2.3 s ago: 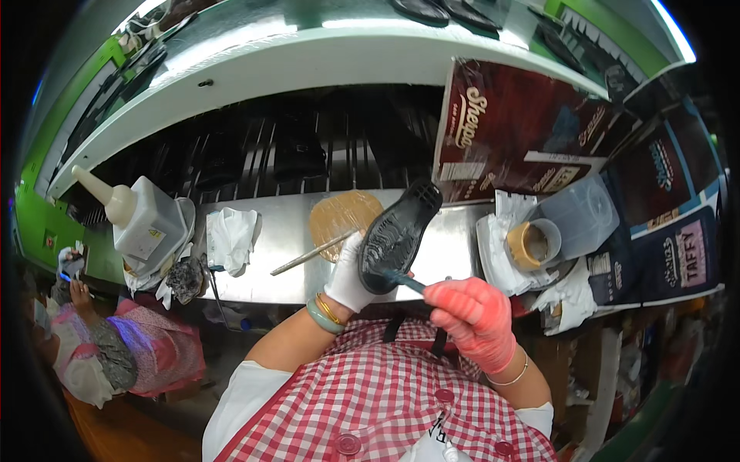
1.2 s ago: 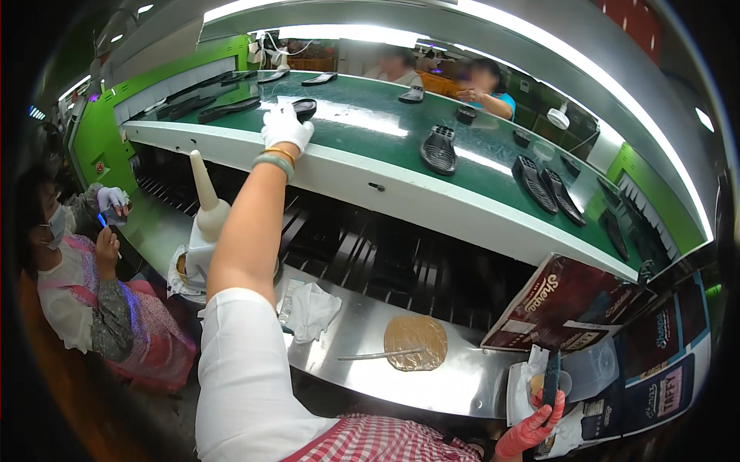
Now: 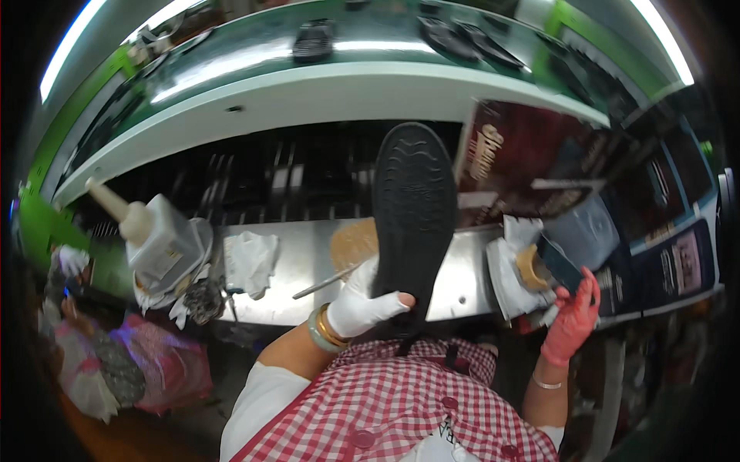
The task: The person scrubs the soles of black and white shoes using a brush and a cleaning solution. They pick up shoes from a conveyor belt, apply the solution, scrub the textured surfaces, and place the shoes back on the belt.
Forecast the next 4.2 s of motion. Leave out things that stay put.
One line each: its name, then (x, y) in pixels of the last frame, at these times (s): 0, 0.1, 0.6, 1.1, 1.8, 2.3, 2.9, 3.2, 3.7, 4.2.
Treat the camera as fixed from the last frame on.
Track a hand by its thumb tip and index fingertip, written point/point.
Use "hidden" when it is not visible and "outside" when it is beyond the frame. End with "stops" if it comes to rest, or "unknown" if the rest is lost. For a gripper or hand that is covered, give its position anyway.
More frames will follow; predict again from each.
teal scrubbing brush: (562, 266) (570, 271) (560, 274) (546, 286) (497, 301) (484, 323) (481, 330) (473, 325) (463, 322) (493, 330)
black shoe sole: (413, 225) (447, 255) (465, 286) (463, 280) (470, 282) (476, 276) (477, 313) (463, 332) (461, 336) (457, 325)
left hand: (413, 305)/(414, 256) (429, 308)/(435, 278) (437, 293)/(451, 284) (428, 274)/(448, 267) (417, 271)/(454, 270) (422, 263)/(461, 263) (440, 271)/(474, 298) (450, 279)/(478, 314) (449, 274)/(464, 329) (444, 277)/(459, 313)
right hand: (590, 282)/(584, 270) (596, 279)/(589, 272) (574, 271)/(569, 269) (573, 286)/(565, 283) (523, 293)/(509, 292) (504, 319)/(497, 315) (503, 314)/(491, 315) (489, 302)/(478, 311) (475, 305)/(465, 308) (524, 312)/(510, 317)

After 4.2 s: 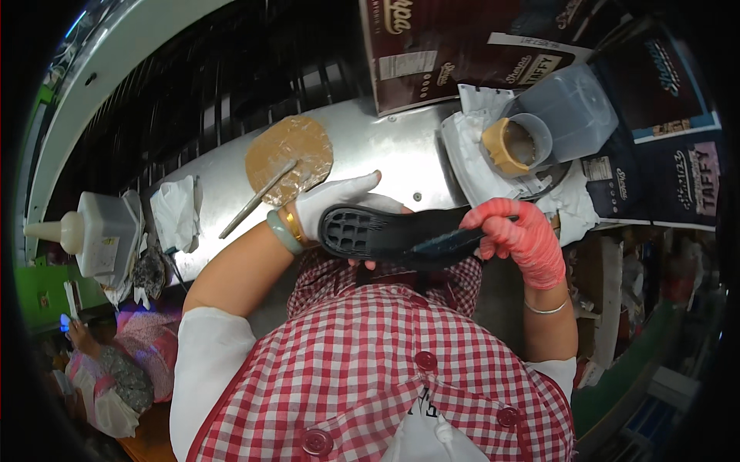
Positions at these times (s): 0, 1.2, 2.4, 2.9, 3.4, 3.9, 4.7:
teal scrubbing brush: (453, 239) (487, 190) (490, 197) (447, 240) (381, 228) (340, 208) (399, 204)
black shoe sole: (399, 237) (406, 152) (404, 170) (403, 175) (392, 215) (362, 216) (363, 219)
left hand: (373, 171)/(408, 216) (383, 156)/(436, 159) (394, 198)/(440, 192) (365, 171)/(421, 175) (354, 175)/(400, 202) (322, 178)/(345, 199) (320, 190)/(330, 184)
right hand: (493, 210)/(477, 217) (535, 184)/(511, 171) (530, 186)/(506, 182) (476, 224)/(460, 222) (400, 203)/(389, 212) (347, 185)/(345, 192) (411, 189)/(404, 192)

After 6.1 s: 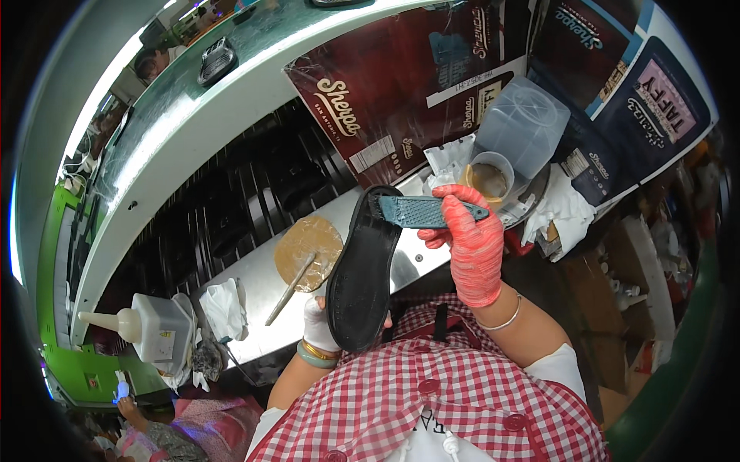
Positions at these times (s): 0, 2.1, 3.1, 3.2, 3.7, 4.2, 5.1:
teal scrubbing brush: (423, 211) (392, 226) (520, 184) (511, 182) (507, 181) (448, 235) (410, 286)
black shoe sole: (364, 268) (146, 128) stops
black shoe sole: hidden hidden (363, 234) (396, 248) (398, 248) (389, 248) (383, 240)
left hand: (318, 302)/(367, 265) (92, 225)/(86, 226) (336, 283)/(346, 252) (358, 288)/(374, 261) (371, 264)/(385, 242) (336, 257)/(379, 238) (329, 252)/(372, 227)
right hand: (452, 198)/(440, 193) (401, 256)/(397, 236) (535, 176)/(530, 173) (525, 172)/(519, 172) (522, 170)/(516, 169) (482, 210)/(468, 211) (429, 272)/(422, 268)

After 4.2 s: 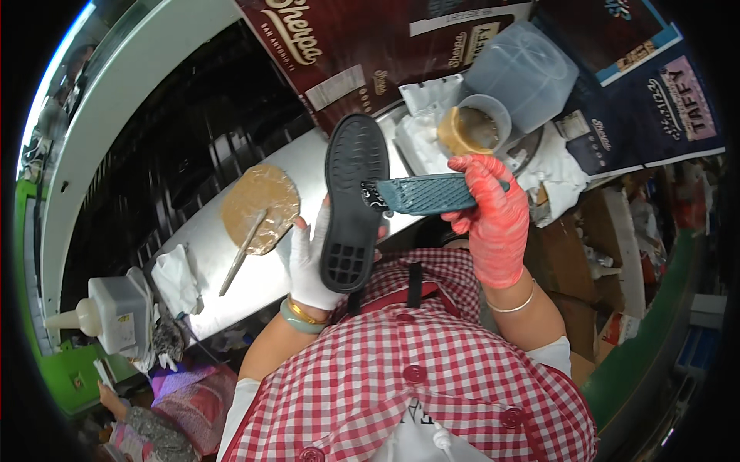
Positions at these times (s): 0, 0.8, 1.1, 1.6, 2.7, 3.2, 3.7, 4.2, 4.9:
teal scrubbing brush: (430, 193) (381, 259) (379, 274) (354, 287) (495, 165) (501, 136) (435, 205) (434, 190) (429, 224)
black shoe sole: (353, 203) (346, 194) (359, 206) (373, 273) (326, 190) (339, 239) (364, 186) (380, 188) (382, 198)
left hand: (287, 218)/(341, 191) (279, 212)/(333, 177) (290, 211)/(351, 186) (317, 209)/(389, 229) (284, 225)/(321, 196) (294, 254)/(336, 250) (312, 216)/(368, 198) (336, 245)/(387, 204) (336, 247)/(389, 214)
right hand: (477, 165)/(457, 165) (407, 242)/(397, 235) (399, 264)/(390, 252) (354, 255)/(355, 259) (539, 156)/(518, 155) (516, 126)/(510, 123) (489, 180)/(462, 176) (478, 180)/(457, 168) (467, 202)/(444, 202)

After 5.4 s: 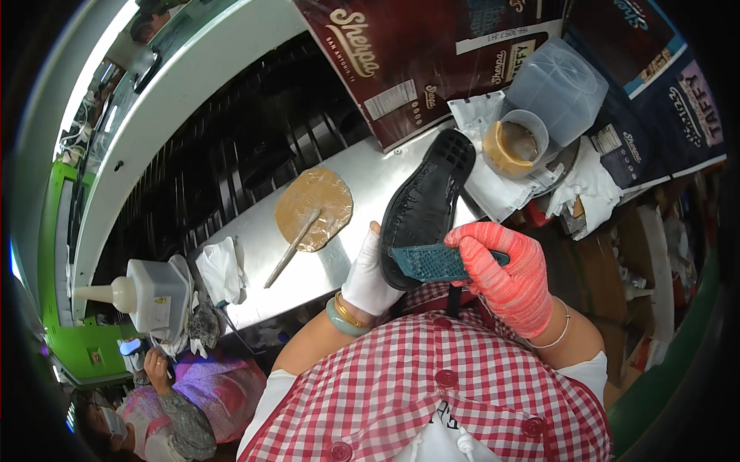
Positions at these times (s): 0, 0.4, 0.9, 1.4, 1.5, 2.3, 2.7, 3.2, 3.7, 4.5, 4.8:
teal scrubbing brush: (439, 262) (386, 261) (356, 249) (382, 239) (389, 237) (380, 259) (470, 171) (437, 172) (463, 150) (411, 139) (430, 149)
black shoe sole: (423, 209) (408, 242) (380, 247) (380, 247) (381, 247) (386, 248) (321, 234) (102, 137) stops
left hand: (369, 219)/(420, 211) (360, 218)/(408, 233) (337, 220)/(367, 242) (332, 215)/(356, 242) (334, 216)/(354, 240) (340, 221)/(369, 249) (246, 260)/(292, 228) (112, 202)/(130, 176) (84, 209)/(81, 213) (84, 204)/(80, 221) (70, 193)/(75, 211)
right hand: (464, 246)/(451, 245) (396, 237)/(393, 243) (357, 231)/(361, 235) (383, 223)/(383, 226) (392, 221)/(391, 224) (419, 290)/(401, 270) (528, 222)/(514, 176) (464, 205)/(468, 170) (486, 196)/(483, 163) (427, 177)/(433, 155) (453, 197)/(461, 177)

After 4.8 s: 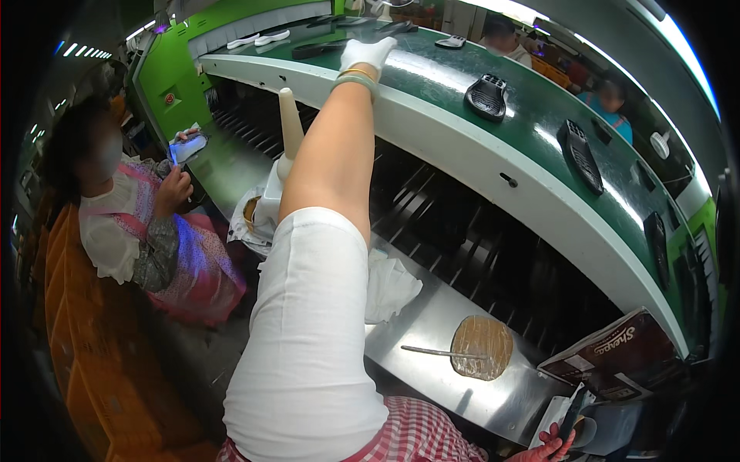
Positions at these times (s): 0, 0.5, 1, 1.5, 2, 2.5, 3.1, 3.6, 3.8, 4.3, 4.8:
teal scrubbing brush: (572, 412) (580, 444) (590, 452) (581, 444) (562, 443) (544, 436) (527, 450) (528, 450) (525, 449) (524, 454) (589, 448)
black shoe sole: (376, 35) (542, 396) (505, 409) (523, 418) (530, 417) (539, 419) (541, 415) (518, 443) (503, 446) (505, 451) (563, 401)
left hand: (392, 42)/(362, 50) (490, 420)/(517, 367) (478, 392)/(481, 409) (507, 406)/(511, 406) (512, 395)/(520, 404) (518, 394)/(528, 407) (521, 386)/(535, 398) (528, 398)/(522, 433) (528, 405)/(514, 444) (532, 406)/(502, 443) (525, 398)/(543, 387)
right hand: (555, 439)/(565, 434) outside (600, 458)/(598, 453) (592, 448)/(589, 444) (583, 450)/(577, 444) (561, 438)/(554, 433) (538, 452)/(535, 446) (550, 441)/(535, 440) (543, 441)/(531, 438) (541, 449)/(531, 446) (603, 455)/(599, 449)

